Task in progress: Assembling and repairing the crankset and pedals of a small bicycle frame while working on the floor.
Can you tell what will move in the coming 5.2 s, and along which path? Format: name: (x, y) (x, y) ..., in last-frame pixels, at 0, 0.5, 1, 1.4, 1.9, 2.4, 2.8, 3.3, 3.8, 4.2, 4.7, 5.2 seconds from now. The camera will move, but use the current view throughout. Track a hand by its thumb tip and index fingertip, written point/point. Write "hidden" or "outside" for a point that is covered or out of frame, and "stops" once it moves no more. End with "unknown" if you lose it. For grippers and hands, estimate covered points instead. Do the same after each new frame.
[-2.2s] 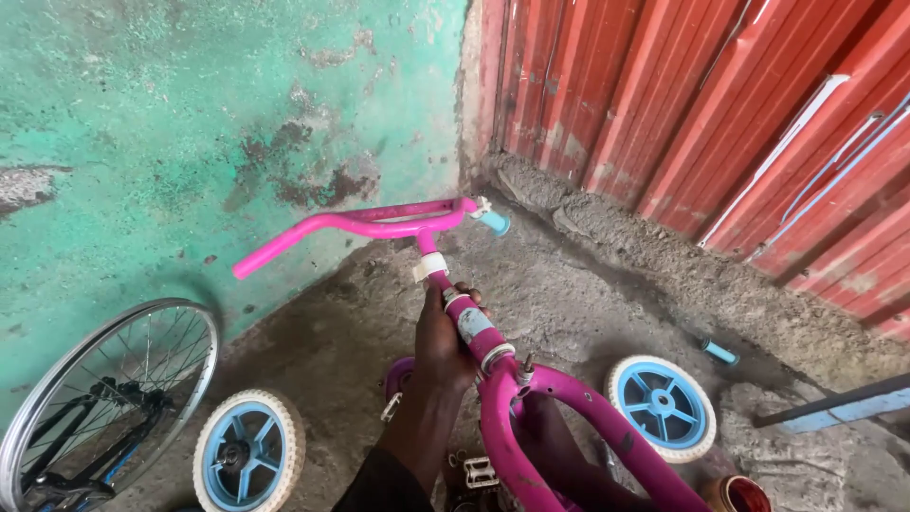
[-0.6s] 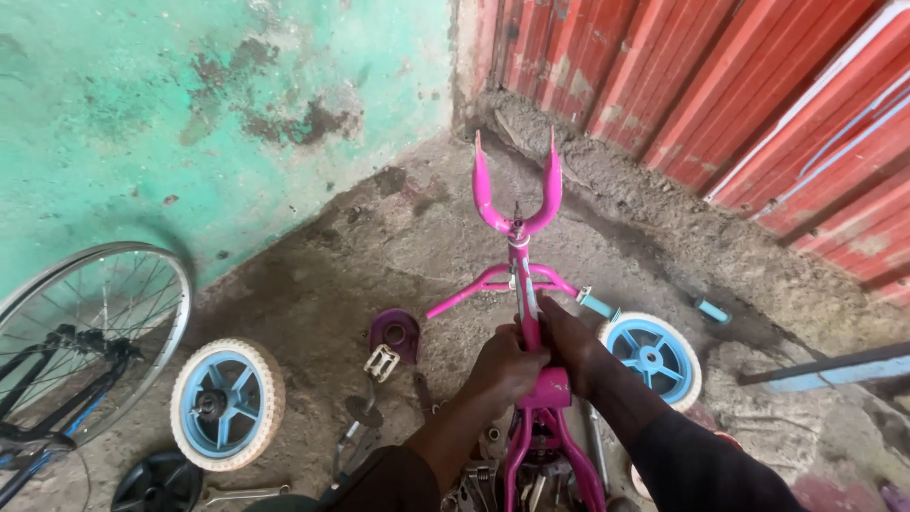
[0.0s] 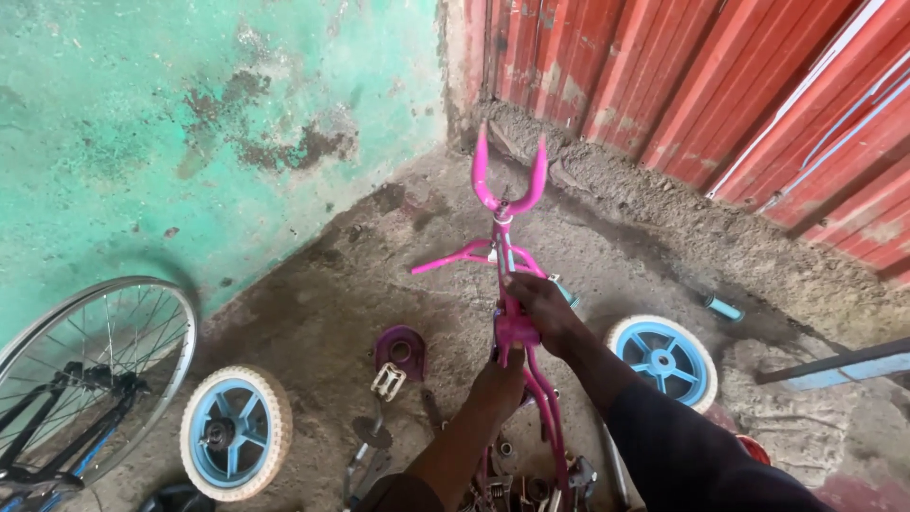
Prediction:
pink bicycle frame: (509, 287) (506, 311) (508, 312) (504, 317) (508, 312) (504, 308) (510, 306) (502, 307) stops
crank with sprocket and white pedal: (373, 430) (373, 430) (373, 430) (373, 430) (373, 430) (373, 430) (373, 430) (373, 430) (373, 430) (373, 430) (325, 309) (338, 334)
purple chain guard: (400, 350) (400, 350) (400, 350) (400, 350) (400, 350) (400, 350) (400, 350) (400, 350) (400, 350) (400, 350) (398, 342) (406, 398)
left hand: (520, 339)/(518, 372) (508, 401)/(506, 404) (499, 383)/(503, 384) (492, 370)/(484, 372) (493, 360)/(490, 368) (491, 357)/(490, 359) (500, 355)/(498, 356) (437, 282)/(431, 284) (345, 399)/(338, 390) (371, 407)/(355, 395) (349, 424)/(359, 435) (356, 459)/(358, 447)
right hand: (509, 281)/(505, 286) (540, 325)/(534, 342) (524, 419)/(515, 425) (524, 413)/(504, 428) (523, 403)/(511, 428) (523, 400)/(516, 427) (525, 397)/(517, 422) (559, 371)/(568, 358) (576, 426)/(575, 392) (463, 465)/(449, 448) (402, 359)/(402, 358) (412, 431)/(427, 409)

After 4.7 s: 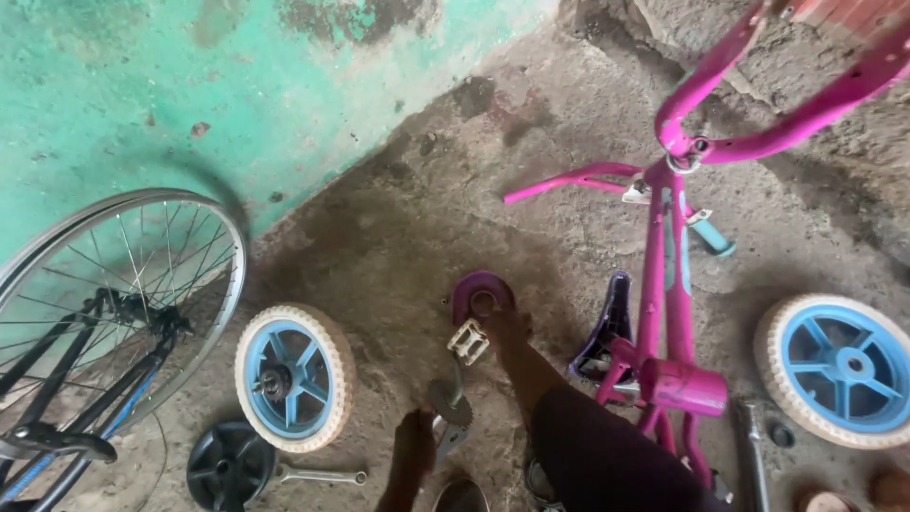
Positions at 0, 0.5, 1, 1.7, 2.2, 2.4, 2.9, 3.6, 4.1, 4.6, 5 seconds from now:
crank with sprocket and white pedal: (451, 404) (442, 430) (420, 369) outside hidden hidden outside outside outside outside outside
purple chain guard: (482, 299) (492, 374) (508, 436) (813, 399) (836, 270) (849, 251) (849, 315) outside outside outside outside
left hand: (425, 403)/(435, 412) (434, 449)/(435, 432) (401, 378)/(398, 381) (663, 377)/(683, 334) (721, 367)/(746, 350) (711, 373)/(724, 330) (722, 347)/(698, 334) (754, 376)/(751, 352) (729, 339)/(684, 328) outside (788, 332)/(794, 377)
right hand: (487, 323)/(486, 319) (499, 419)/(517, 392) (519, 448)/(530, 414) outside outside/(890, 360) outside/(902, 352) outside (773, 508)/(777, 468) outside outside outside

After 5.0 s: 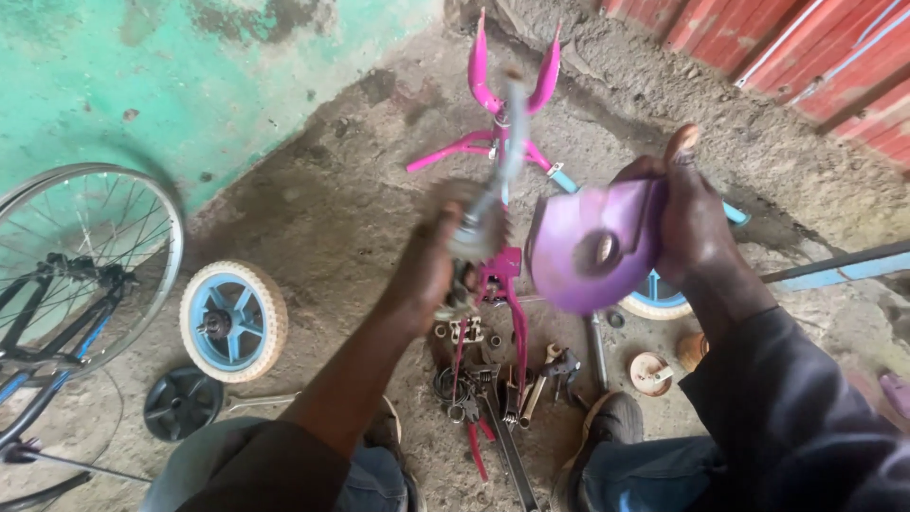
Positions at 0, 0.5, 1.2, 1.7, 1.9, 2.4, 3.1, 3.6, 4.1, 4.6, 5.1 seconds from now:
crank with sprocket and white pedal: (471, 220) (422, 221) (419, 205) (409, 218) (410, 229) (482, 225) (450, 217) (433, 223) (438, 230) (443, 249) (441, 250)
purple chain guard: (594, 250) (575, 293) (557, 299) stops
black bearing cup: hidden hidden hidden hidden (600, 267) (513, 213) (587, 209) (613, 176) (609, 172) (593, 195) (521, 228)
left hand: (465, 193)/(488, 225) (402, 201)/(420, 223) (402, 197)/(424, 208) (398, 210)/(414, 220) (405, 224)/(412, 225) (456, 204)/(455, 222) (433, 235)/(433, 218) (412, 252)/(412, 233) (413, 257)/(416, 239) (422, 255)/(420, 253) (418, 242)/(424, 240)
right hand: (685, 134)/(613, 196) (596, 303)/(599, 305) (532, 382)/(533, 374) (557, 335)/(553, 349) (599, 268)/(589, 280) (502, 237)/(515, 235) (607, 243)/(588, 183) (621, 207)/(616, 151) (590, 210)/(615, 144) (583, 221)/(583, 173) (522, 261)/(514, 215)

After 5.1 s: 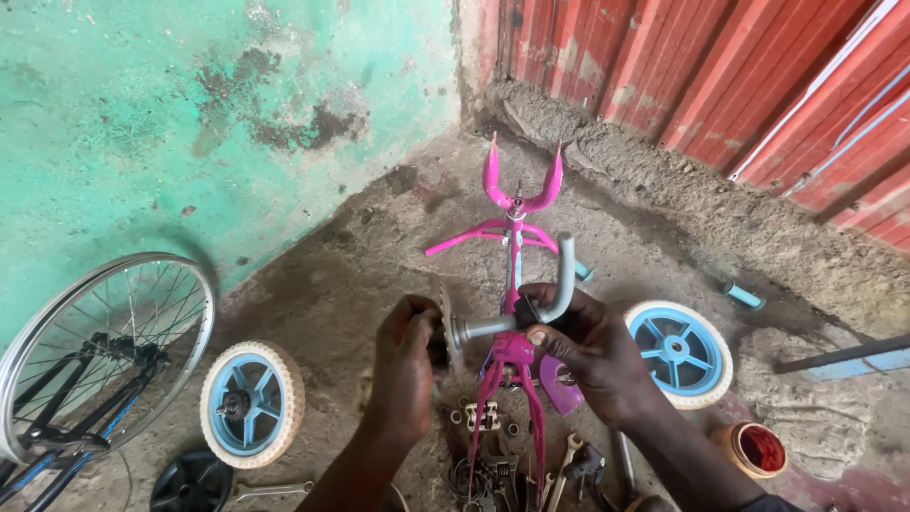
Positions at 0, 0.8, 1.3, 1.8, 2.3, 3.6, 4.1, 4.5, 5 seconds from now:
crank with sprocket and white pedal: (455, 331) (488, 318) (458, 310) (418, 305) (438, 313) (424, 300) (443, 297) (457, 309) (444, 305)
black bearing cup: (528, 313) (500, 318) (558, 284) (604, 261) (563, 284) (581, 270) (541, 301) (518, 304) (586, 261)
left hand: (434, 324)/(440, 322) (504, 347)/(495, 315) (460, 327)/(449, 317) (422, 318)/(407, 301) (434, 326)/(429, 306) (418, 316)/(414, 297) (448, 305)/(443, 319) (462, 317)/(452, 330) (472, 337)/(436, 328)
right hand: (530, 344)/(521, 301) (504, 346)/(498, 295) (553, 310)/(553, 277) (591, 287)/(629, 240) (554, 316)/(574, 259) (615, 272)/(574, 255) (570, 307)/(547, 304) (511, 338)/(531, 292) (579, 290)/(591, 242)

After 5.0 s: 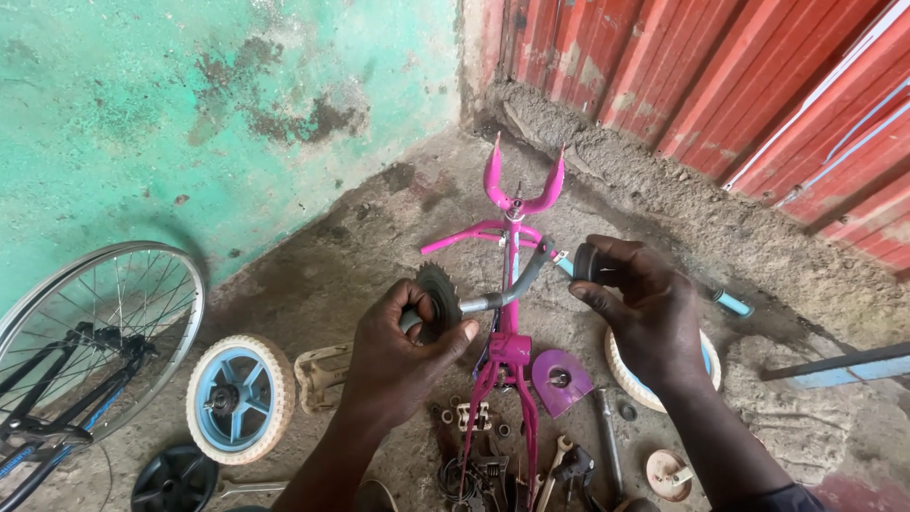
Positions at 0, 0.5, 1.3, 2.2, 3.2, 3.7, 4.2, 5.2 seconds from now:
crank with sprocket and white pedal: (444, 306) (456, 322) (480, 332) (476, 331) (483, 330) (484, 343) (474, 350) (482, 362)
black bearing cup: (586, 265) (556, 308) (486, 327) (486, 326) (492, 330) (497, 340) (494, 346) (502, 360)
left hand: (471, 338)/(436, 329) (467, 357)/(438, 333) (467, 327)/(476, 313) (457, 331)/(501, 306) (504, 342)/(503, 332) (507, 355)/(501, 313) (488, 368)/(473, 307) (488, 380)/(470, 351)
right hand: (579, 293)/(592, 246) (557, 331)/(543, 298) (488, 354)/(484, 308) (480, 359)/(502, 323) (499, 362)/(500, 320) (503, 367)/(499, 312) (499, 384)/(506, 326) (496, 397)/(496, 334)

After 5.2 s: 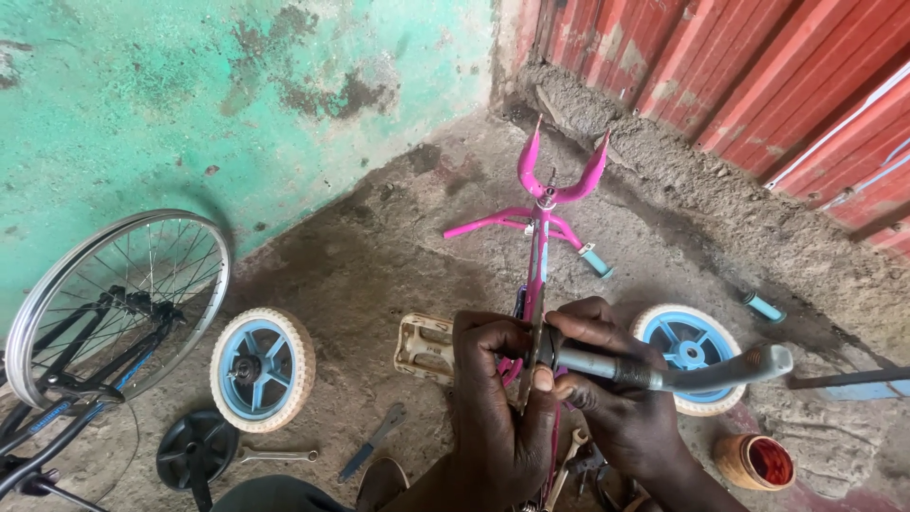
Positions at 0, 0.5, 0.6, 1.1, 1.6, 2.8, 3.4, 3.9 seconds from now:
crank with sprocket and white pedal: (542, 351) (548, 369) (550, 371) (547, 366) (550, 361) (554, 356) stops
black bearing cup: (552, 350) (564, 368) (566, 369) (564, 367) (569, 362) (576, 355) (576, 356) (583, 353)
left hand: (547, 370)/(529, 339) (559, 402)/(547, 357) (563, 400)/(551, 355) (560, 393)/(540, 358) (561, 384)/(543, 350) (574, 390)/(550, 343) stops
right hand: (544, 387)/(547, 323) (560, 407)/(564, 349) (565, 407)/(568, 346) (558, 407)/(566, 347) (570, 399)/(572, 340) (585, 393)/(570, 335) (585, 391)/(570, 336) (593, 383)/(571, 331)

